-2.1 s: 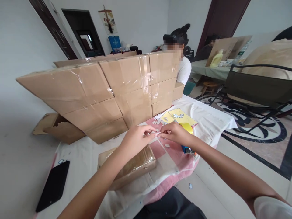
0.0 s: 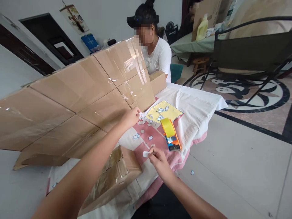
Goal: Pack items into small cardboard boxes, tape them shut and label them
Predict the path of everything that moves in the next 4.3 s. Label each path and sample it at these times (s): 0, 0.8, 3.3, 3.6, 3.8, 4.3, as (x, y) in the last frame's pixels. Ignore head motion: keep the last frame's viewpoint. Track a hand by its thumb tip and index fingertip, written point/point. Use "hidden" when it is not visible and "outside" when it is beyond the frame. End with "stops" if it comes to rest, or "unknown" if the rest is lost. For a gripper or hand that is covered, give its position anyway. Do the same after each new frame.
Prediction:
small taped cardboard box: (113, 176) (113, 176) (100, 184) (101, 183) stops
small white label sticker: (146, 155) (141, 179) hidden hidden hidden hidden
white label backing paper: (140, 114) (141, 107) hidden hidden hidden hidden
left hand: (139, 115)/(141, 114) (141, 103)/(143, 102) unknown
right hand: (147, 153)/(152, 158) (141, 180)/(146, 183) (133, 169)/(127, 160) (137, 171)/(137, 151) (134, 178)/(135, 155) (133, 173)/(131, 155)

